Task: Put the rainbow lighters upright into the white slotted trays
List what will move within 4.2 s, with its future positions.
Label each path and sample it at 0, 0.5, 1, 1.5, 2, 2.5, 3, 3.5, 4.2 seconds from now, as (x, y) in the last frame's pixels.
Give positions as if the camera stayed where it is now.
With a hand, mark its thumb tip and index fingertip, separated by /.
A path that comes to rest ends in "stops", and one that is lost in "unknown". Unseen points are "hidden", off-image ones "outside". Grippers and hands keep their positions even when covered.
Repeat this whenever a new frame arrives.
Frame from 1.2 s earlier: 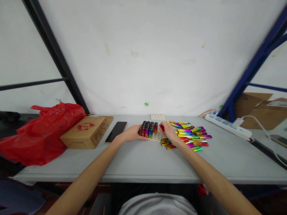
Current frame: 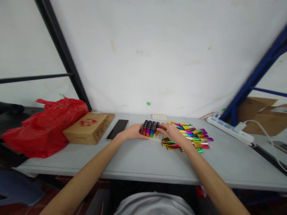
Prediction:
blue and gold lighter: hidden (185, 124) (185, 124) (182, 125) (176, 124) (168, 119) (171, 121) (168, 124) (164, 128)
right hand: (157, 129)/(160, 131) (162, 125)/(164, 130) unknown

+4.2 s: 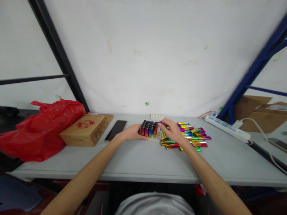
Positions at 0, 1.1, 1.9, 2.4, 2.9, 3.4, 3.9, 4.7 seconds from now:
blue and gold lighter: (162, 128) (155, 133) (155, 132) (155, 132) (155, 132) (155, 132) (155, 132) hidden
blue and gold lighter: hidden hidden (168, 136) (170, 121) (168, 122) (165, 125) (164, 129) (156, 133)
right hand: (159, 124)/(161, 129) (153, 132)/(161, 136) (169, 138)/(167, 136) (169, 120)/(170, 123) (165, 118)/(166, 124) (160, 123)/(165, 131) (159, 125)/(162, 129) (154, 134)/(154, 130)

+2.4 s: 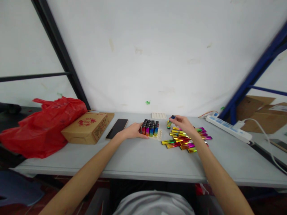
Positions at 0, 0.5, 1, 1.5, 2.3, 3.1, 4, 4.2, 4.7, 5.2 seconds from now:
blue and gold lighter: (171, 120) (169, 121) (166, 124) (165, 128) (156, 132) stops
right hand: (170, 119)/(171, 122) (166, 117)/(167, 123) (161, 122)/(166, 130) (160, 123)/(163, 128) (155, 133)/(154, 129) (167, 125)/(171, 125) (167, 115)/(166, 119) (165, 117)/(167, 125) (164, 120)/(166, 126) (161, 121)/(163, 125)

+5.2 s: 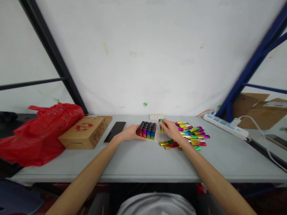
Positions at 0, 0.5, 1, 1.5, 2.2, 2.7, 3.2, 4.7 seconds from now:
magenta and gold lighter: (173, 123) (173, 123) (173, 122) (170, 119) (166, 123) (165, 125) (164, 121) (158, 128)
right hand: (159, 123)/(161, 126) (157, 128)/(158, 128) (173, 123)/(172, 122) (170, 121)/(169, 118) (164, 117)/(165, 126) (164, 120)/(167, 129) (164, 118)/(161, 121) (175, 124)/(179, 122)

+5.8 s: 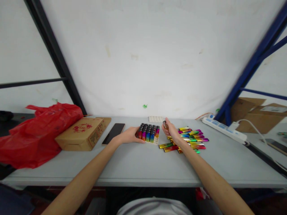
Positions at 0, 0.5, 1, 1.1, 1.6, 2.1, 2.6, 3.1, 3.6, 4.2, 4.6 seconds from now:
silver and gold lighter: (165, 124) (165, 127) (165, 125) (165, 125) (159, 133) stops
silver and gold lighter: hidden hidden hidden hidden hidden hidden hidden (183, 131) (177, 130) (169, 126) (168, 123)
right hand: (164, 119)/(164, 128) (163, 120)/(164, 130) (164, 119)/(163, 129) (165, 118)/(161, 127) (158, 128)/(161, 130) (156, 135)/(161, 136) (175, 124)/(175, 126) (183, 137)/(181, 134) (175, 131)/(175, 131) (166, 122)/(170, 128) (165, 120)/(167, 127)

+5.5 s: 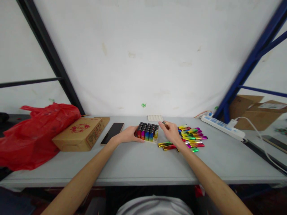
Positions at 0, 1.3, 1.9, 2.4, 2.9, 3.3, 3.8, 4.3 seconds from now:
silver and gold lighter: (165, 124) (156, 134) stops
green and gold lighter: (194, 150) (194, 150) (194, 150) (194, 150) (189, 149) (188, 131) (169, 120) (164, 127)
right hand: (160, 123)/(166, 130) (155, 134)/(155, 133) (175, 125)/(174, 126) (196, 151)/(192, 147) (194, 151)/(190, 146) (194, 133)/(192, 132) (165, 116)/(165, 119) (163, 122)/(165, 130)

